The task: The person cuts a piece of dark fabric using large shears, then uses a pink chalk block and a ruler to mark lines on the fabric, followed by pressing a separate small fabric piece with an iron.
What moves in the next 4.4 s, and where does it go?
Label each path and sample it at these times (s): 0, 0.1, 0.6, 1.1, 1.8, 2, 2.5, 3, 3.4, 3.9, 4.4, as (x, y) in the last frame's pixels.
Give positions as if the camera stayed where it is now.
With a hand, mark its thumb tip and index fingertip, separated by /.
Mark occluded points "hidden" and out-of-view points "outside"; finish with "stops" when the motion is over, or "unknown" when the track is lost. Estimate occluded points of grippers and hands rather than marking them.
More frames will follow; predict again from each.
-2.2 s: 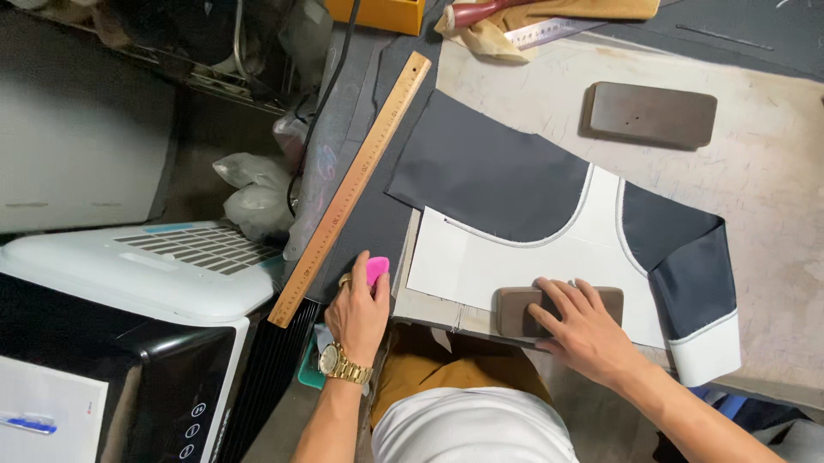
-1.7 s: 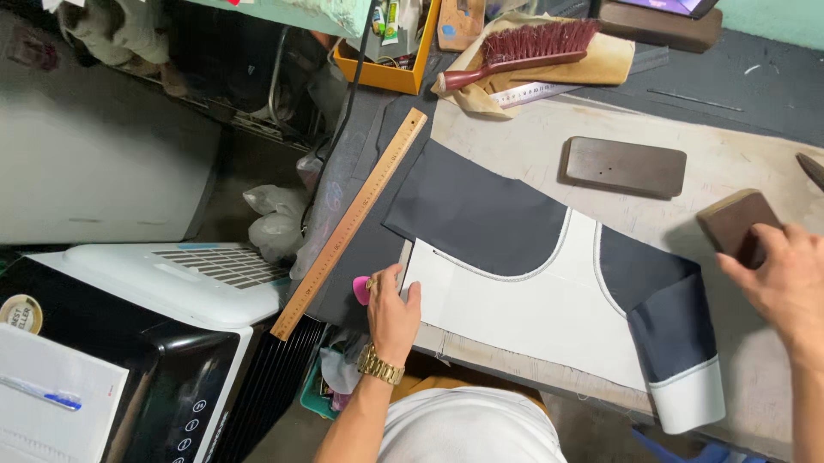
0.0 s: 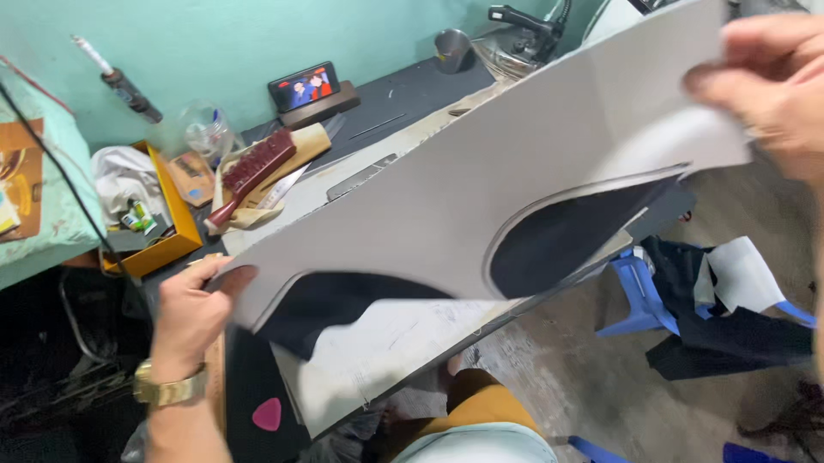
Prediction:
white and navy fabric panel: (444, 231) (427, 259) (396, 260) (396, 250) (417, 249) (414, 254) (413, 255) (416, 251) (414, 252) (423, 243) (418, 248)
left hand: (256, 267)/(249, 259) (248, 274)/(247, 266) (329, 238)/(323, 222) (480, 224)/(483, 216) (514, 228)/(500, 213) (513, 228)/(501, 212) (491, 227)/(496, 215) (499, 226)/(502, 219) (500, 224)/(501, 218) (491, 226)/(497, 219) (489, 228)/(491, 213)
right hand: (671, 80)/(679, 56) (612, 144)/(619, 131) (500, 208)/(504, 202) (525, 236)/(526, 237) (520, 249)/(519, 246) (523, 262)/(516, 254) (522, 262)/(517, 254) (521, 260)/(516, 256) (524, 253)/(521, 260) (537, 226)/(536, 223) (517, 234)/(520, 231)

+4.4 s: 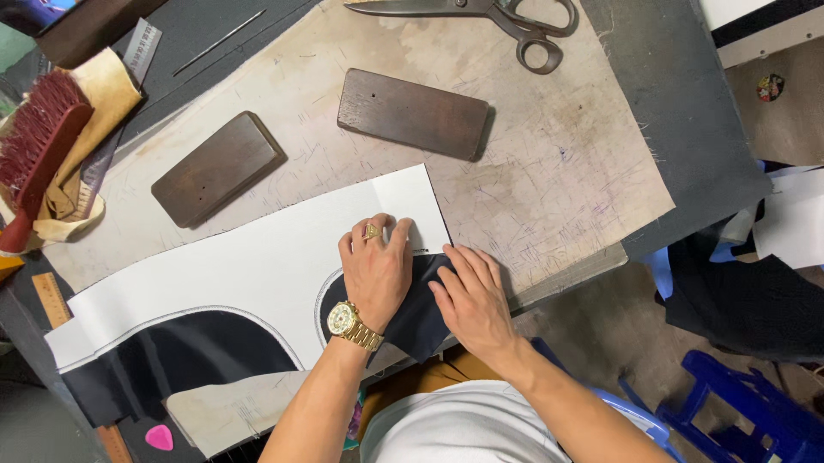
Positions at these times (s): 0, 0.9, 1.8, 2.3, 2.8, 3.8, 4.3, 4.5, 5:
brown rectangular metal weight: (413, 114) (413, 114) (413, 114) (413, 114) (413, 114) (447, 88) (459, 83) stops
white and navy fabric panel: (281, 301) (286, 301) (280, 301) (280, 306) (301, 290) (287, 302) (290, 296) (297, 291) (303, 277)
left hand: (403, 245)/(406, 225) (406, 236)/(409, 223) (390, 262)/(394, 248) (205, 328)/(200, 312) (158, 299)/(143, 291) (343, 339)/(363, 333) (397, 289)/(407, 277) (413, 231)/(424, 212) (442, 225)/(434, 205)
right hand: (431, 280)/(440, 268) (419, 286)/(425, 270) (445, 285)/(452, 272) (463, 233)/(468, 207) (428, 181)/(442, 138) (471, 131)/(474, 109) (475, 229)/(480, 212) (468, 227)/(471, 213) (470, 245)/(475, 241)

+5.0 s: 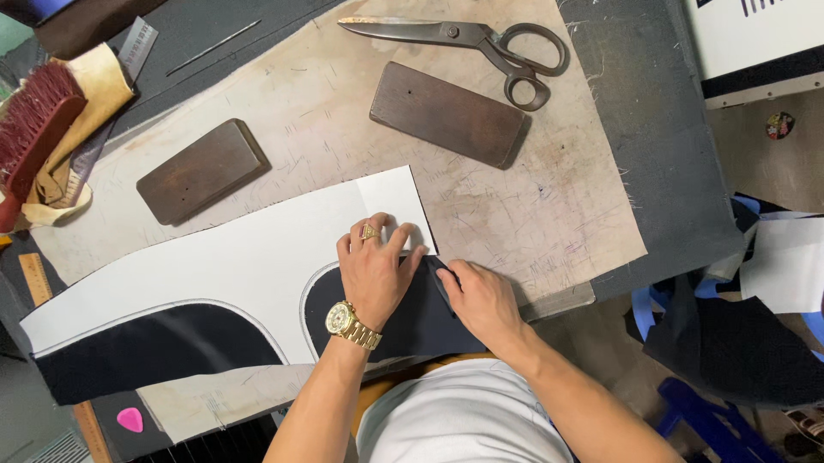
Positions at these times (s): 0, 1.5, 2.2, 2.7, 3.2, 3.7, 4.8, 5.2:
white and navy fabric panel: (273, 291) (246, 326) (217, 338) (206, 344) outside (135, 376) (122, 397) (139, 389)
left hand: (416, 251)/(409, 231) (401, 245)/(399, 220) (291, 256)/(295, 239) (177, 280)/(154, 266) outside (59, 385)/(47, 357) (288, 380)/(303, 369) (232, 348)/(247, 339)
right hand: (442, 273)/(449, 268) (436, 281)/(444, 270) (457, 257)/(467, 243) (372, 204)/(362, 169) (336, 239)/(324, 240) (446, 315)/(416, 313) (417, 291)/(433, 305) (433, 285)/(448, 275)

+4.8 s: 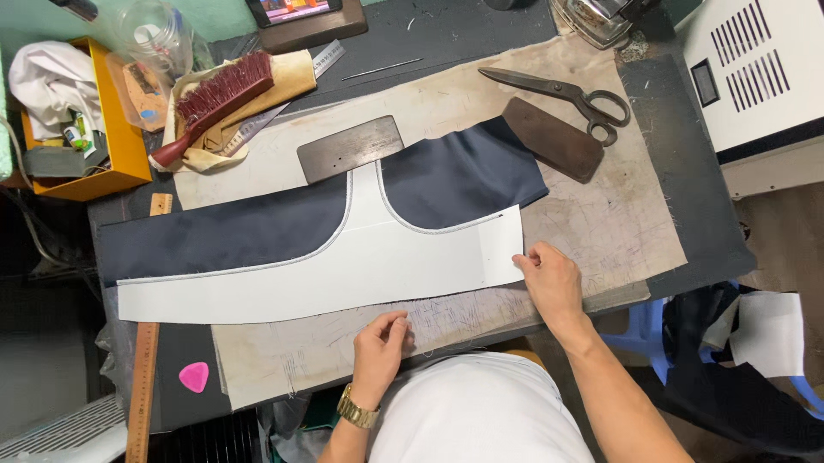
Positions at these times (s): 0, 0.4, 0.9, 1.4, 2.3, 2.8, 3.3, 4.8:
white and navy fabric panel: (367, 242) (381, 238) (486, 238) (471, 238) stops
dark fabric panel with purple stitching: hidden hidden (189, 265) (203, 267) hidden hidden (408, 121) (446, 250)
left hand: (401, 322)/(410, 318) (361, 283)/(365, 284) (257, 296)/(251, 288) (173, 303)/(142, 323) unknown
right hand: (517, 261)/(532, 271) (532, 256)/(543, 251) (632, 269)/(636, 267) (551, 260)/(554, 254) (386, 311)/(389, 301) (373, 266)/(331, 299) (629, 148)/(629, 111) (601, 255)/(620, 249)

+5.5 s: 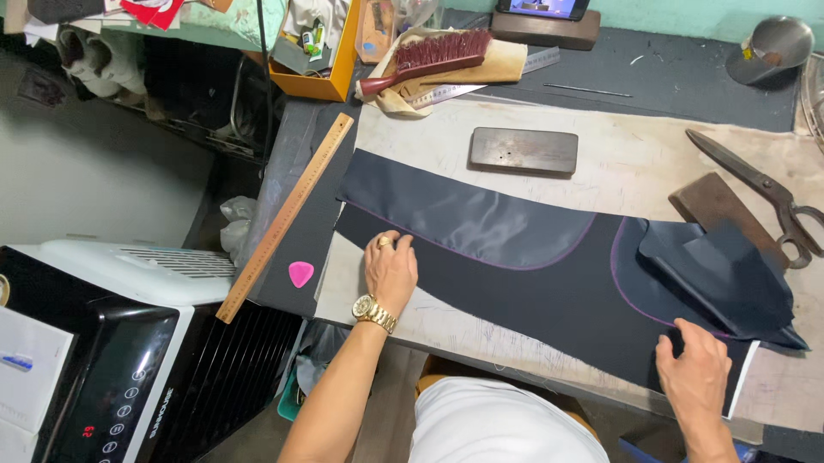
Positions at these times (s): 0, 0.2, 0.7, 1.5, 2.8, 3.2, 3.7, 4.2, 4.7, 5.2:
white and navy fabric panel: (743, 378) (755, 349) (760, 355) (767, 362) stops
dark fabric panel with purple stitching: (566, 277) (570, 279) (566, 284) (585, 288) (583, 280) (602, 275) (580, 284) (646, 287) (681, 291) (668, 287)
large metal shears: (772, 193) (772, 193) (772, 193) (772, 193) (772, 193) (772, 193) (787, 199) outside stops
left hand: (410, 251)/(412, 240) (426, 258)/(430, 248) (465, 281)/(479, 268) (674, 390)/(694, 386) (601, 299)/(617, 286) (674, 282)/(668, 273) (678, 309)/(675, 314) (693, 302)/(688, 298) (723, 342)/(729, 333) (753, 359)/(794, 341)
right hand: (666, 344)/(680, 322) (697, 356)/(708, 335) (726, 363)/(734, 346) (816, 438)/outside (734, 268)/(740, 250) (761, 290)/(769, 286) (794, 238)/outside (811, 300)/outside outside (801, 383)/(785, 368)

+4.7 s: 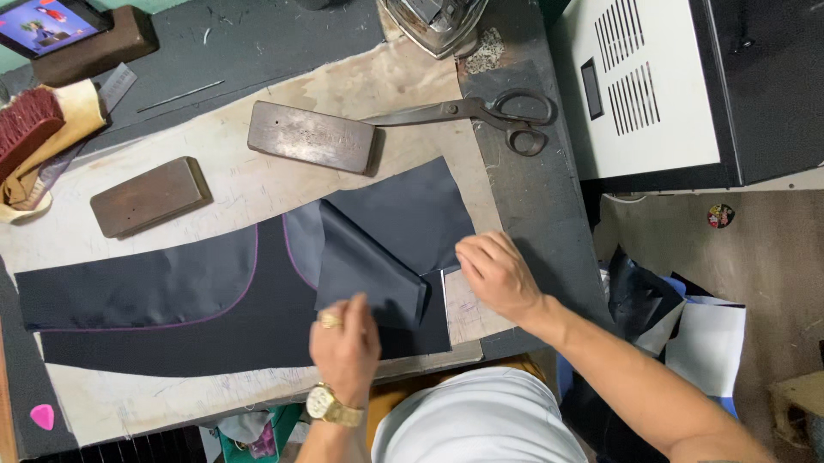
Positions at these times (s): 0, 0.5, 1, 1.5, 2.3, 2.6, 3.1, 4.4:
white and navy fabric panel: (443, 286) (443, 286) (443, 286) (441, 284) (441, 287) (441, 286) (437, 278) (282, 287)
dark fabric panel with purple stitching: (264, 302) (261, 300) (261, 303) (255, 303) (256, 304) (255, 303) (254, 307) (102, 302)
left hand: (360, 308)/(361, 297) (396, 307)/(408, 279) (418, 324)/(403, 305) (396, 312)/(403, 288) (397, 313)/(406, 281) (396, 313)/(409, 280) (376, 310)/(385, 299) (230, 341)/(225, 328)
right hand: (460, 251)/(456, 245) (439, 308)/(427, 298) (457, 296)/(449, 290) (444, 303)/(449, 293) (446, 295)/(450, 286) (452, 296)/(454, 286) (455, 304)/(455, 295) outside

